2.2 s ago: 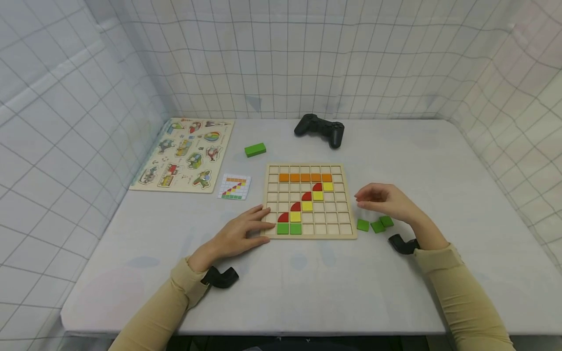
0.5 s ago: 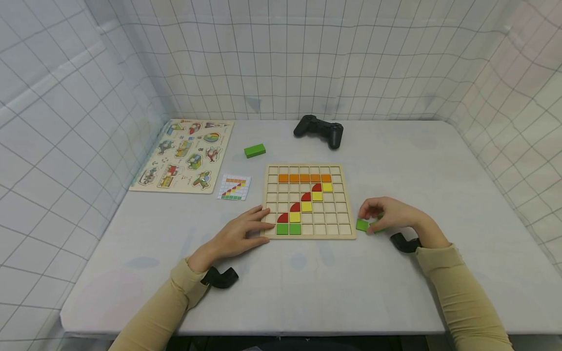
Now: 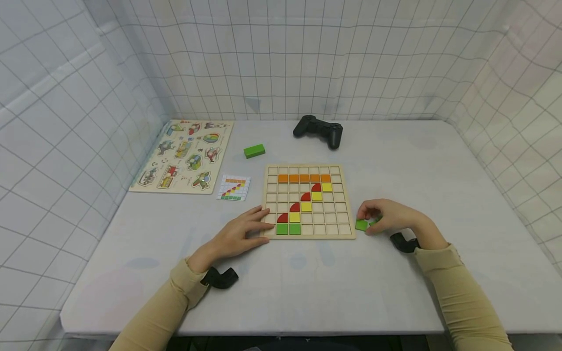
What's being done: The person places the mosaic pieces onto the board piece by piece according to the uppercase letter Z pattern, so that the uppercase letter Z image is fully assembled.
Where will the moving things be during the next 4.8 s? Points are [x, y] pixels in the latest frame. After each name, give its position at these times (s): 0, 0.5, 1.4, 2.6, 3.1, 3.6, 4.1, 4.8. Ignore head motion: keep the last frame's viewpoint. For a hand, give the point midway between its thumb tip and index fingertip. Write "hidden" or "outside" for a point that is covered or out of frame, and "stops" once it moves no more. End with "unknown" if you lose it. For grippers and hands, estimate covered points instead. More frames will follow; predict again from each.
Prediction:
green square mosaic tile: [361, 225] [362, 224] [345, 209] [307, 229] stops
right hand: [353, 227] [354, 225] [337, 209] [298, 225] [309, 213] [341, 196] [355, 199] [358, 212]

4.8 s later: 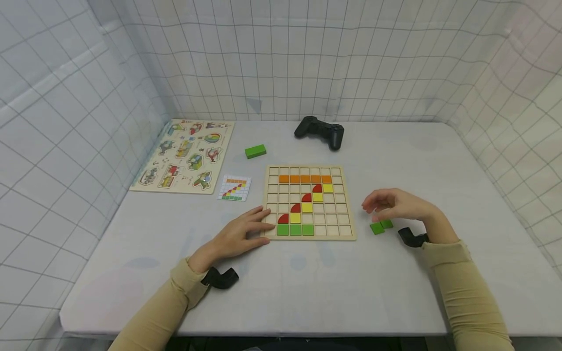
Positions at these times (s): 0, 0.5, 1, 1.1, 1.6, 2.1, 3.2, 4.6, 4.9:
green square mosaic tile: [377, 228] [377, 228] [377, 228] [377, 228] [376, 227] [371, 224] [350, 214] [321, 230] [321, 230]
right hand: [359, 214] [360, 219] [361, 222] [361, 223] [360, 224] [358, 223] [343, 214] [314, 223] [327, 213]

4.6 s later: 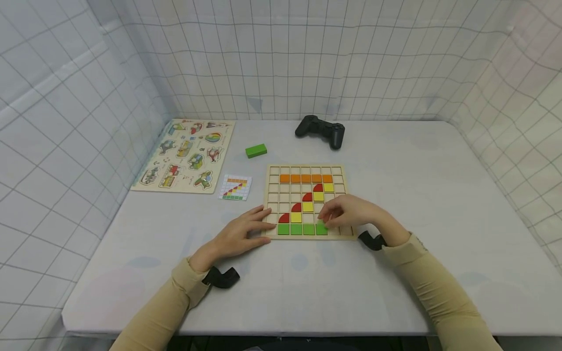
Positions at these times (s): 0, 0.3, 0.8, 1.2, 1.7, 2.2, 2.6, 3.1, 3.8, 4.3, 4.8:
green square mosaic tile: [386, 222] [386, 222] [386, 222] [386, 222] [386, 222] [386, 222] [386, 222] [386, 222] [385, 221] [378, 222] [349, 220]
right hand: [315, 222] [328, 212] [355, 208] [359, 210] [366, 214] [368, 217] [370, 220] [371, 220] [371, 220] [366, 223] [342, 218]

